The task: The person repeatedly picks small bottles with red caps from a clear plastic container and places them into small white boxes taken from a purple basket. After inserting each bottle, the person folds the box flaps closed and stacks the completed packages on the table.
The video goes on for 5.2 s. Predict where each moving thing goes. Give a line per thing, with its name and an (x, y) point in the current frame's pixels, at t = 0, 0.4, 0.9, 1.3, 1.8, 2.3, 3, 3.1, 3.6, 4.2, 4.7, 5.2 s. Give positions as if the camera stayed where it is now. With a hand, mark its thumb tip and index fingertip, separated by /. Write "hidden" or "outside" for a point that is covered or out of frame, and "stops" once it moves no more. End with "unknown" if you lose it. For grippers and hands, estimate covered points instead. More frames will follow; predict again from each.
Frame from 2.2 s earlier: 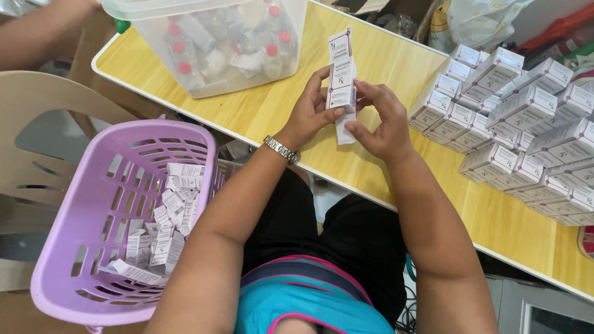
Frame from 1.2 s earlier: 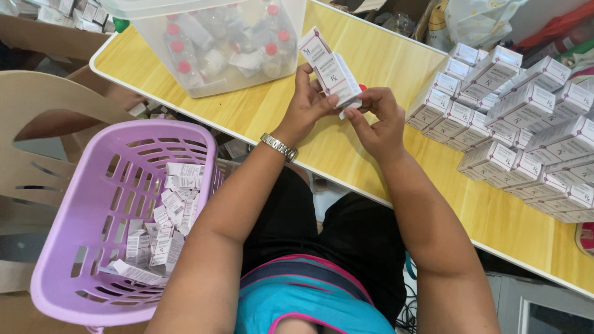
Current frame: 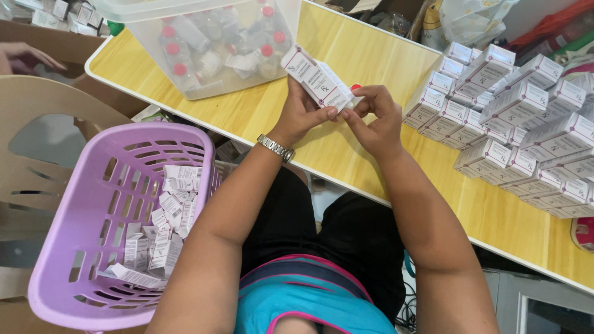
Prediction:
small white medicine box: (323, 84) (304, 75) (326, 86) (326, 88) (328, 92) (339, 95) (336, 76) (336, 99) (340, 97) (335, 101) (334, 94) (336, 95)
small red-capped bottle: (355, 91) (355, 91) (350, 95) (349, 100) (356, 95) (404, 67) (353, 85) (362, 80) (366, 81) (350, 86) (348, 80) (353, 80)
folded paper leaflet: hidden (337, 97) (340, 104) (340, 109) (351, 100) (384, 71) (333, 96) (341, 89) (347, 93) hidden hidden hidden
left hand: (333, 110)/(309, 60) (318, 91)/(288, 56) (331, 104)/(316, 63) (335, 111)/(318, 66) (334, 111)/(318, 71) (344, 115)/(329, 90) (347, 114)/(336, 77) (346, 117)/(333, 78) (344, 122)/(335, 90) (345, 113)/(330, 86) (345, 109)/(328, 84) (343, 112)/(333, 84)
right hand: (345, 109)/(356, 93) (356, 105)/(377, 64) (343, 110)/(351, 80) (345, 116)/(352, 81) (347, 107)/(360, 79) (383, 83)/(414, 50) (338, 109)/(347, 72) (346, 100)/(359, 67) (350, 97)/(365, 71) (335, 105)/(349, 83) (328, 96)/(347, 79) (331, 102)/(352, 86)

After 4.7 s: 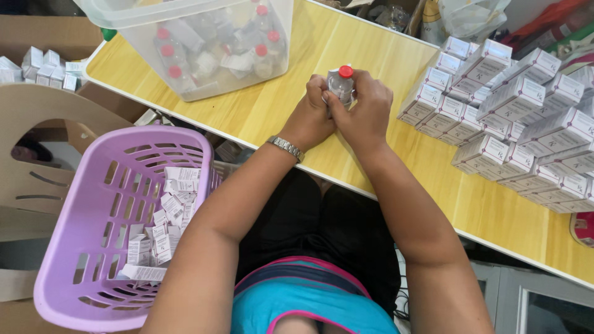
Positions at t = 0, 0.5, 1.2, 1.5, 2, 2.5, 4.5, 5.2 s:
small white medicine box: (332, 93) (334, 94) (346, 98) (346, 94) (349, 98) (351, 93) hidden hidden
small red-capped bottle: (343, 83) (347, 90) (346, 96) (346, 89) hidden hidden hidden hidden
left hand: (344, 107)/(326, 83) (343, 111)/(331, 83) (345, 110)/(338, 88) (348, 105)/(330, 71) (351, 112)/(339, 75) (352, 108)/(338, 74) outside (176, 18)/(188, 9)
right hand: (326, 96)/(345, 77) (330, 101)/(351, 85) (329, 114)/(348, 93) (366, 85)/(379, 63) (360, 94)/(356, 82) (348, 104)/(353, 97) outside outside

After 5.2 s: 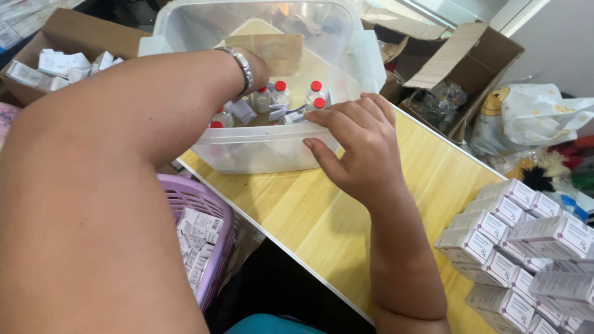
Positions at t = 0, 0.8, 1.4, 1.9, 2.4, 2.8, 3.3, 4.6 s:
small red-capped bottle: hidden (368, 63) (369, 225) (378, 216) (393, 209) (393, 201) (394, 202) (345, 219)
folded paper leaflet: hidden (397, 93) (405, 210) (394, 218) (383, 203) (385, 209) (386, 209) (334, 224)
left hand: (237, 94)/(251, 83) (371, 105)/(363, 72) (363, 217)/(371, 206) (375, 212)/(389, 209) (385, 225)/(381, 189) (384, 230)/(379, 194) (386, 238)/(378, 192) (208, 222)/(185, 220)
right hand: (308, 141)/(312, 121) (391, 144)/(452, 96) (404, 209)/(407, 205) (375, 222)/(378, 205) (381, 214)/(393, 196) (386, 207)/(399, 193) (382, 212)/(402, 191) (344, 230)/(354, 209)

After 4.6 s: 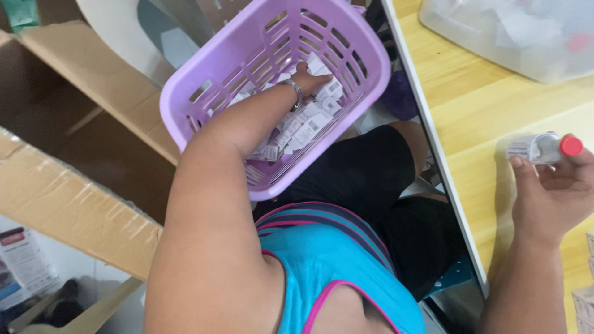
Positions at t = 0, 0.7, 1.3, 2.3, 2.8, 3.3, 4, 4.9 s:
small red-capped bottle: (549, 148) outside outside stops
folded paper leaflet: (522, 148) (562, 157) hidden outside stops
small white medicine box: (327, 90) (385, 27) (544, 135) (575, 192) (563, 189) (570, 168) (579, 159) (526, 154)
left hand: (329, 80)/(303, 67) (381, 31)/outside (534, 115)/(524, 111) (530, 192)/outside (534, 182)/(584, 190) (531, 196)/(569, 197) (530, 194)/(593, 213) (526, 125)/(521, 137)
right hand: (512, 162)/(558, 146) (539, 163)/outside (576, 194)/outside (536, 198)/outside (533, 195)/(575, 197) (552, 204)/(574, 207) (553, 199)/(573, 202) (547, 198)/outside

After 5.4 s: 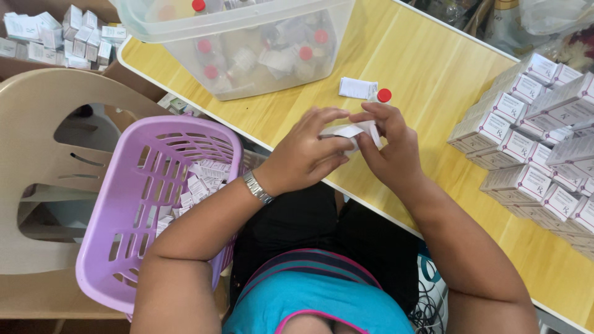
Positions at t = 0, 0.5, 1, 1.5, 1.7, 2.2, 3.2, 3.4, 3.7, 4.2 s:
small red-capped bottle: (381, 97) (381, 97) (381, 97) (381, 97) (381, 97) (389, 113) (404, 96) (402, 95) (410, 91) (411, 94)
folded paper leaflet: (358, 89) (358, 89) (358, 89) (358, 89) (358, 89) (376, 100) (387, 99) (385, 97) (392, 93) (392, 97)
small white medicine box: (351, 135) (343, 131) (322, 134) (315, 114) (321, 115) (351, 121) (361, 132) (366, 132) stops
left hand: (342, 158)/(346, 136) (338, 154)/(343, 117) (334, 160)/(307, 135) (331, 129)/(324, 98) (335, 124)/(331, 91) (369, 110)/(365, 96) (378, 112)/(377, 107) (381, 111)/(377, 107) (385, 117)/(381, 108) (384, 117)/(381, 110)
right hand: (362, 131)/(371, 106) (356, 137)/(345, 123) (336, 149)/(351, 135) (389, 130)/(394, 78) (371, 133)/(379, 74) (367, 115)/(387, 93) (388, 107)/(403, 81) (388, 107)/(402, 78) (392, 103)/(408, 70) (386, 104)/(411, 70)

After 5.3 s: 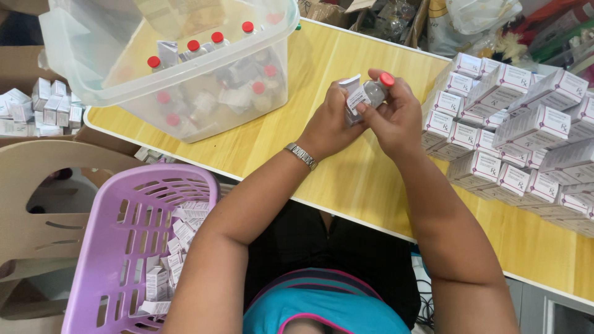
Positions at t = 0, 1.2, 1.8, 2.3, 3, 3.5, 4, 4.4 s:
small red-capped bottle: (375, 91) (357, 100) (357, 98) (355, 96) (354, 90) hidden hidden hidden
left hand: (370, 122)/(348, 89) (366, 122)/(342, 98) (363, 120)/(340, 96) (357, 114)/(344, 86) (349, 109)/(334, 74) (352, 120)/(351, 88) (356, 120)/(338, 81) (354, 117)/(343, 80)
right hand: (360, 107)/(372, 73) (348, 118)/(358, 89) (346, 114)/(365, 93) (353, 110)/(361, 83) (349, 112)/(371, 76) (367, 101)/(390, 75) (363, 108)/(359, 97) (351, 115)/(359, 107)

